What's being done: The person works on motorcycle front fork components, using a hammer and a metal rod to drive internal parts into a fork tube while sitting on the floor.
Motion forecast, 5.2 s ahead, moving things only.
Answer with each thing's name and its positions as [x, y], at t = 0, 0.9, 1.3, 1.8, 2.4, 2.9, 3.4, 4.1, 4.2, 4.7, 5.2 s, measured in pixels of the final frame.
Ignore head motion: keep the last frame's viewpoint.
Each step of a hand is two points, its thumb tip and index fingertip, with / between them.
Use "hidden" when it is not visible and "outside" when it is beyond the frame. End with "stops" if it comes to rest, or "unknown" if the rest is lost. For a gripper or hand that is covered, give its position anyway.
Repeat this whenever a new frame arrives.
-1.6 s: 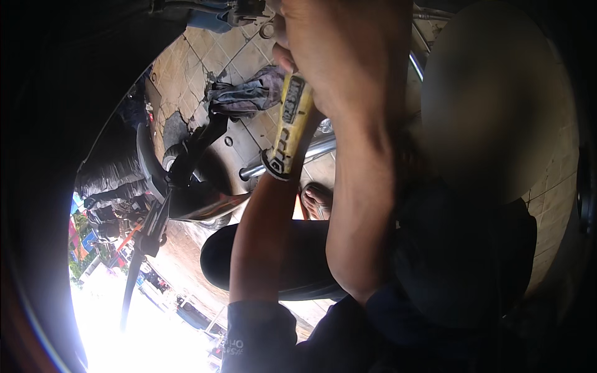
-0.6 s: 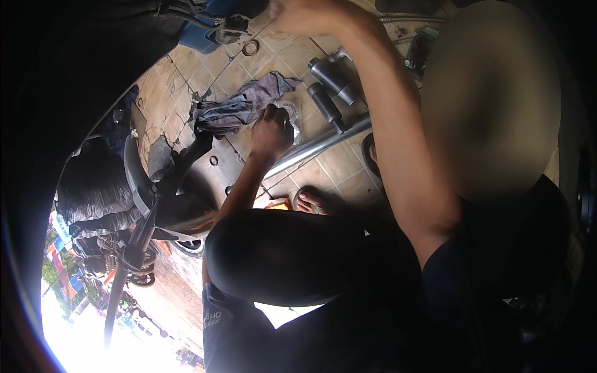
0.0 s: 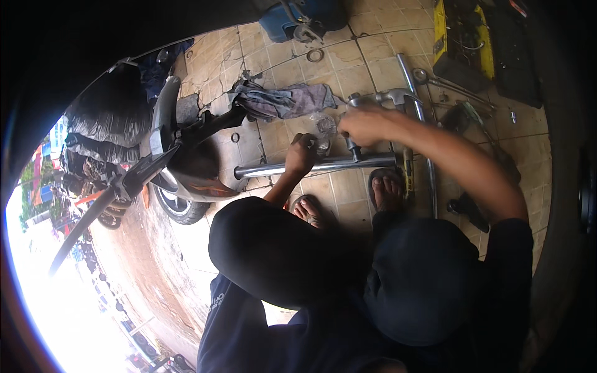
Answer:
clear plastic bag of bearing parts: [319, 142] [322, 146] [327, 142] [324, 131] [322, 131] [321, 142] [308, 136] [298, 158] [301, 156] [306, 149] [300, 149]
left hand: [318, 143]/[314, 139] [325, 158]/[319, 151] [323, 158]/[321, 152] [324, 143]/[319, 131] [304, 123]/[306, 130] [314, 144]/[314, 145] [296, 126]/[299, 128] [287, 134]/[291, 141] [288, 134]/[294, 137] [302, 148]/[303, 133] [299, 152]/[298, 135]
right hand: [356, 136]/[350, 137] [334, 146]/[324, 141] [331, 147]/[327, 142] [325, 122]/[325, 118] [324, 123]/[324, 125] [316, 142]/[317, 140] [310, 111]/[310, 104] [300, 174]/[305, 170] [300, 168]/[307, 167] [308, 147]/[311, 149] [310, 147]/[307, 145]

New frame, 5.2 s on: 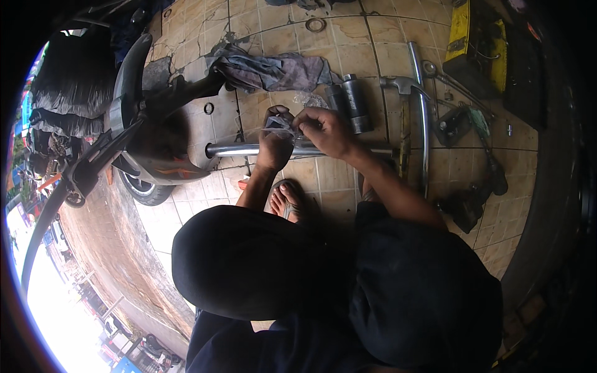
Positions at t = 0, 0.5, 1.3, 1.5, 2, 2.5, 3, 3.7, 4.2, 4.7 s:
claw hammer with yellow handle: [406, 123] [406, 123] [406, 123] [406, 123] [406, 123] [406, 123] [406, 123] [421, 131] [467, 121] [503, 348]
steel bearing race ring: hidden hidden hidden hidden [282, 118] [281, 121] [286, 130] [220, 129] [205, 134] [165, 327]
clear plastic bag of bearing parts: [286, 127] [291, 125] [311, 116] [306, 119] [322, 111] [310, 111] [311, 110] [296, 108] [296, 108] hidden
left hand: [285, 130]/[284, 110] [287, 125]/[286, 105] [309, 135]/[307, 121] [310, 134]/[304, 120] [294, 112]/[287, 107] [278, 118]/[281, 118] [283, 126]/[286, 124] [216, 127]/[220, 118] [198, 128]/[206, 127] [160, 319]/[168, 323]
right hand: [300, 127]/[297, 124] [293, 135]/[296, 128] [317, 112]/[318, 110] [313, 121]/[316, 115] [330, 109]/[332, 109] [328, 131]/[327, 129] [320, 102]/[323, 97] [384, 118]/[386, 121] [424, 125]/[429, 126] [487, 324]/[487, 333]

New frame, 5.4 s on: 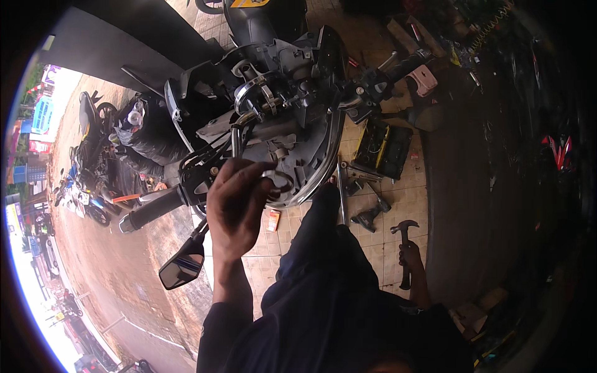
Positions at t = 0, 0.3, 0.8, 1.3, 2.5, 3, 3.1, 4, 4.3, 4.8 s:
claw hammer with yellow handle: [406, 250] [432, 211] [509, 64] [407, 9] [249, 34] [250, 53] stops
steel bearing race ring: [277, 181] outside [244, 74] [252, 93] [250, 87] stops
left hand: [267, 179]/[271, 162] [220, 6]/[220, 3] [241, 71]/[246, 68] [248, 93]/[254, 91] [247, 101]/[257, 88] [251, 98]/[257, 84] stops
right hand: [400, 245]/[401, 244] [429, 204]/[430, 202] [504, 78]/[510, 72] [413, 26]/[415, 9] [270, 53]/[256, 45] [278, 67]/[266, 56] stops

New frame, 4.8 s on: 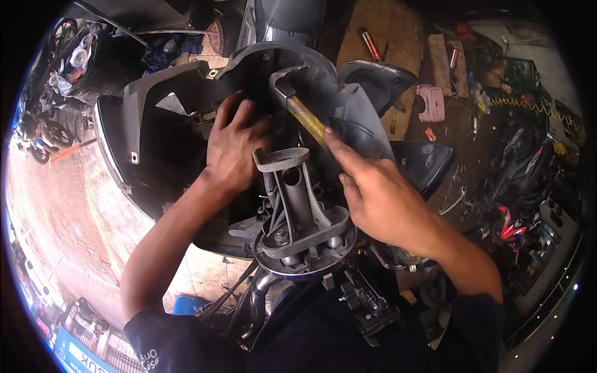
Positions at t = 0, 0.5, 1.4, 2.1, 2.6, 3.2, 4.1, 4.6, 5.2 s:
claw hammer with yellow handle: [326, 140] [315, 139] [342, 135] [335, 149] [340, 141] [333, 149] [332, 132] [333, 134] [321, 125]
left hand: [271, 146]/[280, 128] [239, 124]/[241, 98] [227, 112]/[224, 90] stops
right hand: [349, 181]/[336, 126] [344, 177]/[326, 126] [372, 187]/[349, 132] [371, 199]/[340, 151] [373, 192]/[346, 139] [365, 197]/[340, 142] [353, 185]/[339, 128] [354, 187]/[340, 126] [346, 174]/[322, 119]

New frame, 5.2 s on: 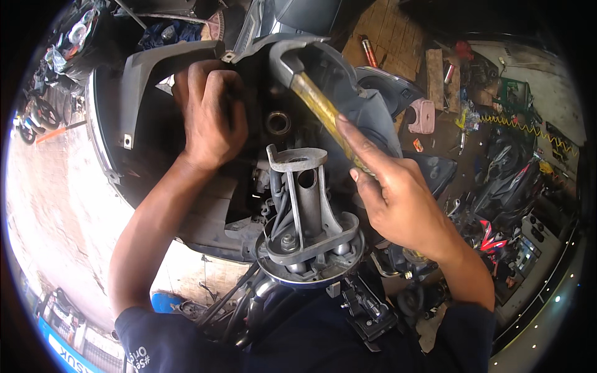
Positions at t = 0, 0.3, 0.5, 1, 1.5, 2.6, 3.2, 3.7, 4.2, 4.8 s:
claw hammer with yellow handle: [336, 126] [329, 135] [338, 143] [351, 156] [352, 157] [346, 166] [342, 150] [331, 158] [321, 142] [332, 136]
right hand: [355, 178]/[339, 120] [353, 184]/[335, 127] [367, 194]/[351, 139] [368, 209]/[361, 151] [367, 209]/[369, 149] [366, 212]/[356, 157] [362, 206]/[346, 150] [362, 199]/[348, 145] [353, 188]/[334, 131] [356, 183]/[344, 126]

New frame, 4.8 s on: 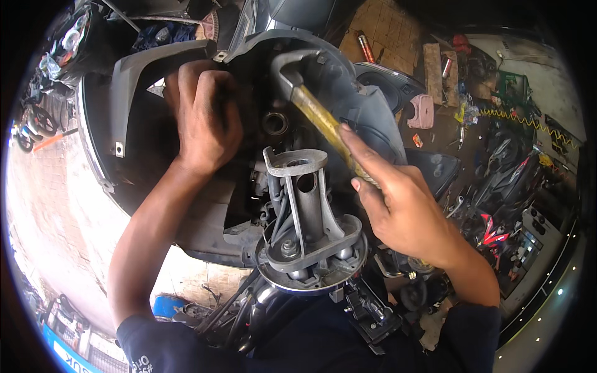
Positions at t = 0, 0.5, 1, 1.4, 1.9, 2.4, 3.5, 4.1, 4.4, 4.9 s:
claw hammer with yellow handle: [336, 135] [350, 136] [349, 149] [350, 154] [337, 159] [339, 141] [340, 285] [260, 282] [273, 262] [269, 210]
right hand: [361, 184]/[349, 124] [370, 186]/[358, 126] [374, 197]/[361, 142] [376, 207]/[360, 151] [369, 203]/[349, 150] [363, 183]/[348, 128] [338, 282]/[339, 282] [256, 282]/[257, 283] [271, 271]/[273, 262] [269, 228]/[271, 221]

